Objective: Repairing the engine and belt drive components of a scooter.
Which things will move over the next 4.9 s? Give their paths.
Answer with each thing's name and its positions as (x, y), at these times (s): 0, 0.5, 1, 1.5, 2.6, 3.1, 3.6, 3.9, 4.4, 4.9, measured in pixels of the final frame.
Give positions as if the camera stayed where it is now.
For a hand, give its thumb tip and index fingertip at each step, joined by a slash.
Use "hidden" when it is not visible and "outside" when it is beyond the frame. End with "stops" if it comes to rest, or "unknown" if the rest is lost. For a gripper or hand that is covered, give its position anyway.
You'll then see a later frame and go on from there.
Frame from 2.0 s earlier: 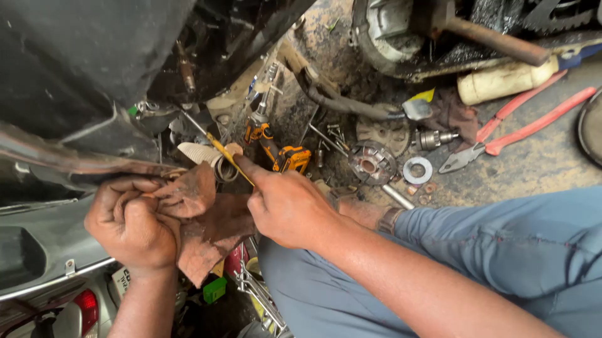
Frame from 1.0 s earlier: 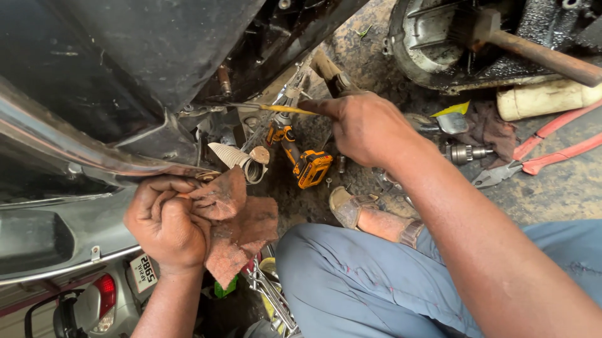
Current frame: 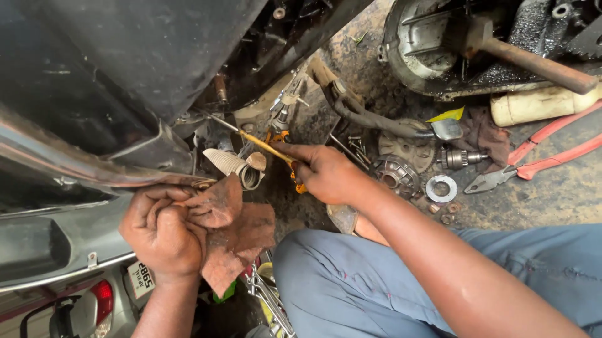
yellow-handled screwdriver: (263, 146) (256, 145) (251, 139) (247, 146) (255, 137) (261, 141) (261, 145) (244, 130) (234, 115) (236, 119)
reddish-brown rag: (229, 230) (228, 225) (235, 230) (230, 230) (239, 225) (246, 226) (243, 227) (242, 229) (237, 230) (231, 248)
left hand: (170, 206)/(178, 195) (166, 205)/(178, 195) (170, 207)/(180, 191) (167, 205)/(176, 192) (180, 205)/(185, 197) (186, 215)/(192, 202) (182, 220)/(187, 204) (190, 215)/(191, 204) (188, 220)/(194, 205) (183, 208)/(188, 193)
right hand: (298, 170)/(274, 144) (292, 170)/(266, 141) (285, 167)/(262, 137) (286, 181)/(257, 147) (294, 162)/(267, 134) (292, 168)/(270, 142) (294, 170)/(270, 150) (276, 171)/(257, 135) (256, 170)/(246, 123) (253, 168)/(240, 122)

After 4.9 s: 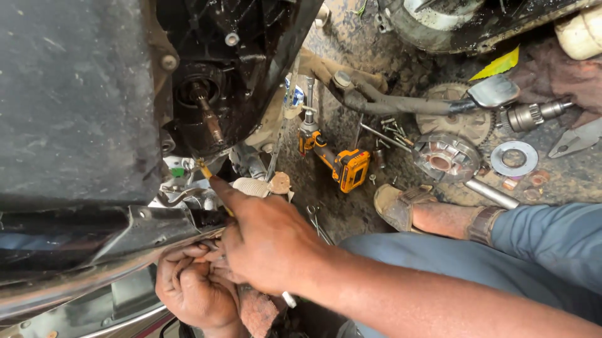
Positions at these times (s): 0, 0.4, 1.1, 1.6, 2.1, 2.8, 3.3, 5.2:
yellow-handled screwdriver: (209, 177) (209, 174) (207, 161) (205, 179) (211, 158) (210, 129) (217, 168) hidden
reddish-brown rag: (249, 300) (247, 294) (249, 307) (249, 302) (255, 278) (253, 280) (257, 286) hidden
left hand: (196, 266)/(196, 251) (196, 267)/(197, 253) (190, 272)/(195, 257) (194, 263)/(196, 254) (199, 276)/(196, 260) (201, 268)/(195, 263) (206, 270)/(201, 261) unknown
right hand: (233, 228)/(220, 174) (237, 226)/(220, 172) (219, 209)/(206, 138) (223, 218)/(207, 161) (253, 215)/(225, 161) (253, 207)/(227, 141) (266, 235)/(234, 172) unknown

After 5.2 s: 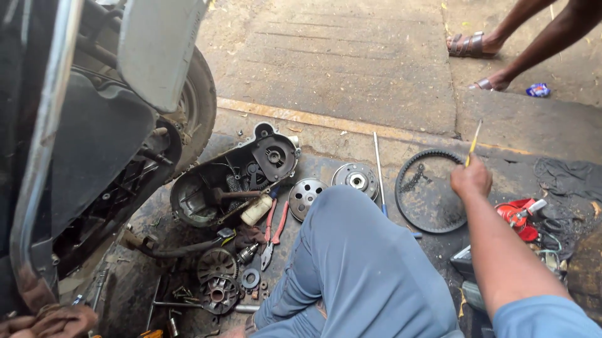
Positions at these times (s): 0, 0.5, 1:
yellow-handled screwdriver: (471, 150) (344, 163) (283, 212)
right hand: (453, 174)/(462, 168) (370, 192)/(358, 179) (332, 226)/(311, 217)

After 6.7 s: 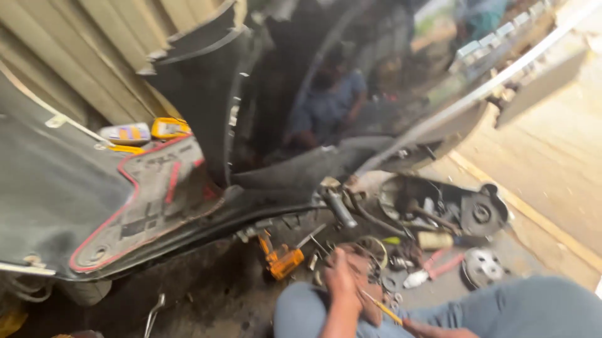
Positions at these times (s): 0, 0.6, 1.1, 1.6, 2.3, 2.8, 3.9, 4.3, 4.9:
yellow-handled screwdriver: (386, 311) (432, 287) (397, 216) (391, 212) (374, 194) (373, 195) (368, 198) (367, 196) (376, 195)
reddish-brown rag: (359, 277) (303, 273) (355, 245) (363, 234) (371, 234) stops
left hand: (342, 252)/(349, 255) (283, 261)/(285, 261) (350, 218)/(340, 231) (356, 213)/(352, 222) (362, 215)/(359, 222) (365, 216)/(359, 225) (364, 220)/(358, 221) (362, 219)/(355, 221) (368, 214)/(356, 222)
right hand: (449, 335)/(438, 312) (452, 323)/(444, 300) (409, 233)/(396, 208) (403, 226)/(391, 208) (392, 223)/(384, 207) (390, 223)/(381, 202) (389, 224)/(377, 209) (386, 221)/(379, 212) (391, 211)/(375, 196)

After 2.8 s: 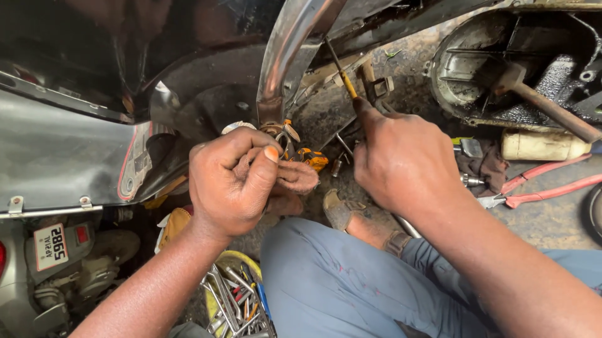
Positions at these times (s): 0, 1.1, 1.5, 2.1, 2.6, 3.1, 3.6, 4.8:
yellow-handled screwdriver: (350, 88) (335, 96) (330, 92) (351, 90) (358, 93) (349, 92) (363, 103) (434, 175)
reddish-brown rag: (292, 181) (293, 183) (294, 182) (295, 179) (300, 178) (303, 175) (300, 170) (315, 196)
left hand: (274, 148)/(275, 159) (276, 154)/(275, 152) (273, 152)/(272, 150) (280, 144)/(273, 153) (281, 144)/(277, 145) (282, 141)/(277, 141) (283, 133)/(278, 141) (298, 155)/(304, 163)
right hand: (368, 146)/(367, 102) (365, 150)/(358, 116) (356, 145)/(356, 122) (374, 124)/(355, 90) (384, 120)/(364, 88) (376, 126)/(361, 90) (389, 143)/(378, 109) (471, 223)/(451, 171)

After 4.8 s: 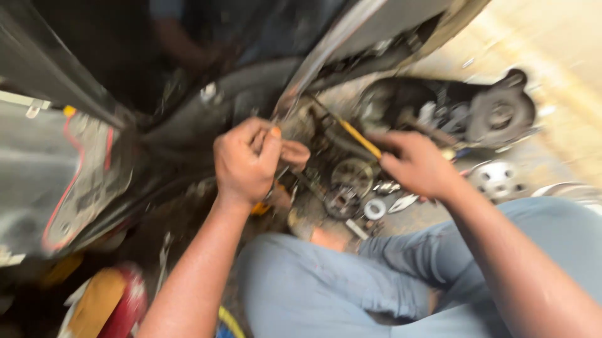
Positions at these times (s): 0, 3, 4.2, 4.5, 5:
yellow-handled screwdriver: (360, 139) hidden (357, 120) (344, 122) (343, 116)
reddish-brown rag: (292, 155) (299, 263) (299, 181) (300, 187) (302, 190)
left hand: (277, 129)/(280, 138) (264, 220)/(273, 232) (280, 141)/(286, 140) stops
right hand: (387, 159)/(370, 136) (463, 280)/(447, 258) (370, 141)/(361, 112) (362, 152)/(353, 119) (360, 152)/(351, 115)

